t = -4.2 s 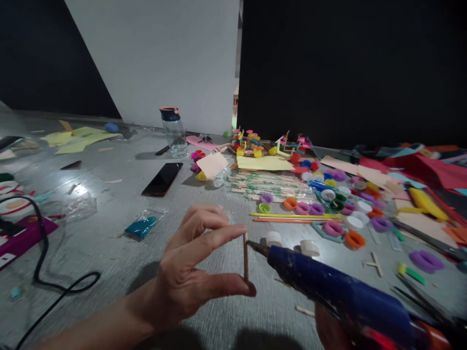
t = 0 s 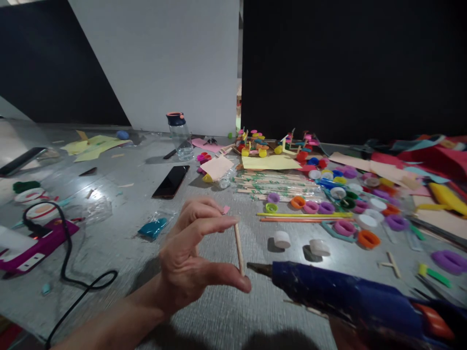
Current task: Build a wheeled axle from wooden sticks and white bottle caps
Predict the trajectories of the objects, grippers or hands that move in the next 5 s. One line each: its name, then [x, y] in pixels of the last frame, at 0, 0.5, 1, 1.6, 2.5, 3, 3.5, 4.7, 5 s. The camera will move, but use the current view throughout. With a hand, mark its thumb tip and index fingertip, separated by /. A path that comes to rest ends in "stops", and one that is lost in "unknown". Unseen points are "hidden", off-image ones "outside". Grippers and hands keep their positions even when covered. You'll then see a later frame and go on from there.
blue hot glue gun: hidden hidden [328, 262] [200, 224] [209, 221] stops
short wooden stick: [239, 250] [243, 251] [182, 227] [228, 231] [333, 296] [333, 292] [333, 297] [330, 301] [329, 304]
short wooden stick: hidden hidden hidden hidden [341, 283] [340, 293] [342, 297] [333, 299] [334, 303]
left hand: [250, 288]/[237, 221] [253, 293]/[240, 223] [204, 258]/[173, 195] [238, 251]/[220, 206] [350, 342]/[334, 269] [353, 332]/[333, 266] [348, 330]/[332, 271] [350, 345]/[326, 274] outside/[329, 273]

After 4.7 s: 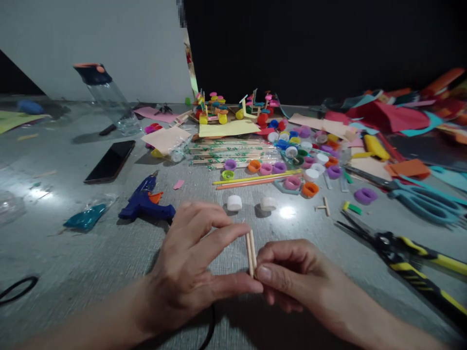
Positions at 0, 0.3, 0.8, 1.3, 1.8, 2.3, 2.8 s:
short wooden stick: [250, 255] [250, 257] [247, 257] [250, 265] [252, 267] [254, 275] [250, 271]
short wooden stick: [254, 252] [254, 255] [252, 256] [254, 263] [256, 266] [259, 274] [253, 271]
left hand: [262, 286]/[249, 231] [259, 291]/[252, 229] [258, 284]/[251, 234] [263, 293]/[257, 240] [262, 299]/[260, 243] [264, 312]/[263, 248] [261, 304]/[260, 246]
right hand: [253, 268]/[260, 294] [252, 266]/[260, 294] [248, 269]/[264, 300] [247, 284]/[260, 301] [245, 285]/[264, 303] [249, 292]/[266, 313] [265, 254]/[276, 284]

